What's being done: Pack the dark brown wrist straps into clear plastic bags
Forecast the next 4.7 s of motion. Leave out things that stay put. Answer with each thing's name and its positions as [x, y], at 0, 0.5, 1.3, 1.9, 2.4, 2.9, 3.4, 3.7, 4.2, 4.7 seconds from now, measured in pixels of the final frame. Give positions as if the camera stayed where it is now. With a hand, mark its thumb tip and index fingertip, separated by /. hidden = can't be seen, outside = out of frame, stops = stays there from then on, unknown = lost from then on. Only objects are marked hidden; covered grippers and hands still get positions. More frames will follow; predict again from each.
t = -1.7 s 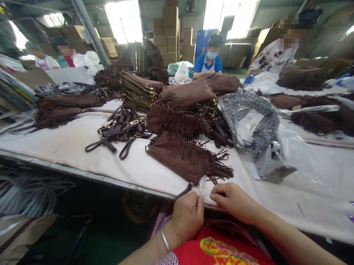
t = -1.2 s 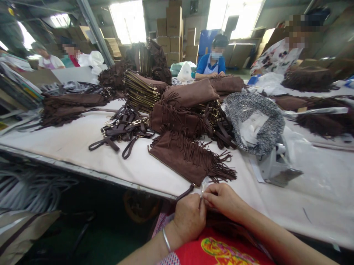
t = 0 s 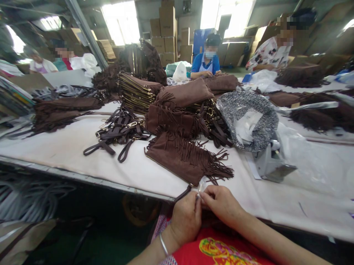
dark brown wrist strap in clear plastic sleeve: [200, 193] [201, 197] [204, 203] [214, 190] [218, 208] [219, 207] [218, 207] [218, 207] [213, 203] [218, 208]
left hand: [198, 200]/[202, 202] [201, 195]/[202, 204] [204, 196]/[208, 210] [217, 203]/[216, 208] [216, 184]/[216, 192] [215, 185]/[214, 192] [211, 188]/[212, 195] [210, 188]/[212, 195] [209, 189]/[210, 196] [211, 190]/[213, 196]
right hand: [203, 194]/[207, 204] [206, 199]/[203, 202] [208, 199]/[206, 199] [216, 188]/[213, 188] [219, 188]/[216, 190] [218, 189]/[214, 191] [217, 191]/[216, 195] [218, 184]/[215, 191] [214, 179]/[215, 184] [216, 193]/[221, 204]

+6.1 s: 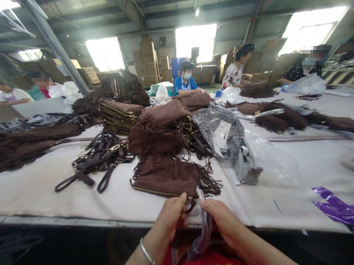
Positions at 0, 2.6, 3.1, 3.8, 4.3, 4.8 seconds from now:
dark brown wrist strap in clear plastic sleeve: [206, 225] hidden hidden [229, 224] stops
small clear plastic bag: hidden [260, 144] [261, 144] [215, 195] [198, 188] [199, 192]
right hand: [201, 200]/[201, 215] [267, 156]/[264, 155] [267, 154]/[264, 156] [214, 182]/[216, 189] [198, 182]/[200, 188] [204, 192]/[209, 199]

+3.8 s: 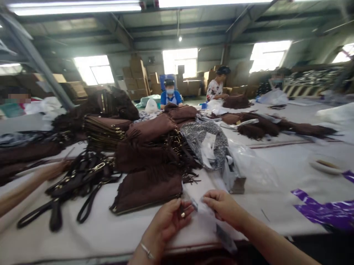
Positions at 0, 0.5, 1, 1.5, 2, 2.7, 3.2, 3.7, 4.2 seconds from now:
small clear plastic bag: [205, 213] [187, 207] [189, 211] [189, 215] [188, 216] [189, 218] [183, 219] [182, 216] [180, 215]
left hand: [182, 201]/[183, 203] [184, 206]/[183, 211] [179, 197]/[182, 198] [181, 197]/[184, 196] [183, 197]/[185, 198] [181, 204]/[186, 210] [179, 209]/[178, 215] [181, 203]/[181, 213] [180, 208]/[182, 210]
right hand: [203, 199]/[205, 206] [187, 200]/[191, 207] [194, 211]/[200, 218] [192, 214]/[198, 221] [190, 216]/[198, 222] [187, 202]/[195, 214] [185, 207]/[190, 218] [187, 208]/[188, 216] [185, 206]/[182, 208]

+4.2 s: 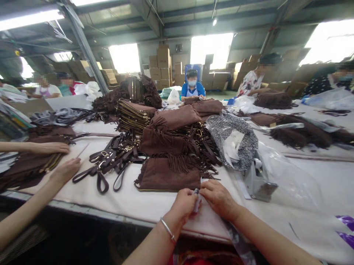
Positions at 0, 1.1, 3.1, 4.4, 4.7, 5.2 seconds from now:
small clear plastic bag: [197, 201] [196, 194] [201, 193] [201, 198] stops
left hand: [198, 195]/[199, 197] [198, 195]/[197, 196] [198, 193]/[202, 203] [199, 200]/[202, 204] [198, 203]/[202, 204] [199, 198]/[202, 207]
right hand: [203, 194]/[200, 195] [201, 191]/[200, 196] [272, 176]/[267, 180] [201, 195]/[207, 203] [198, 195]/[207, 203] [205, 202]/[203, 206]

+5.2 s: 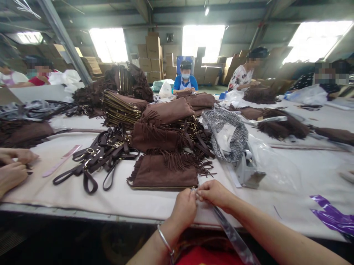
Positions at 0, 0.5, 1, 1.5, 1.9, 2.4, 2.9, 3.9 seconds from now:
dark brown wrist strap in clear plastic sleeve: [232, 234] [232, 234] [232, 234] [191, 200] [193, 212] [195, 212] [202, 218] [214, 206]
left hand: [194, 191]/[197, 199] [193, 191]/[192, 198] [196, 194]/[200, 204] [198, 200]/[203, 211] [190, 194]/[192, 199] [190, 197]/[194, 202] [193, 202]/[199, 207] [172, 176]/[171, 182]
right hand: [200, 194]/[199, 199] [198, 193]/[194, 196] [197, 190]/[200, 202] [194, 193]/[193, 198] [193, 194]/[193, 198] [192, 194]/[195, 199] [192, 194]/[197, 199] [199, 186]/[195, 194]

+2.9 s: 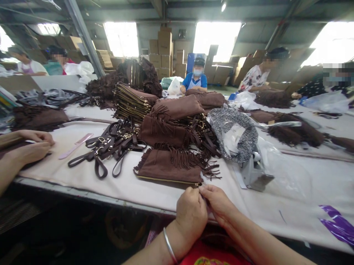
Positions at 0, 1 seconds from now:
dark brown wrist strap in clear plastic sleeve: [209, 209] [218, 199]
left hand: [199, 196]/[204, 200] [178, 169]/[178, 175]
right hand: [198, 188]/[203, 193] [204, 181]/[200, 188]

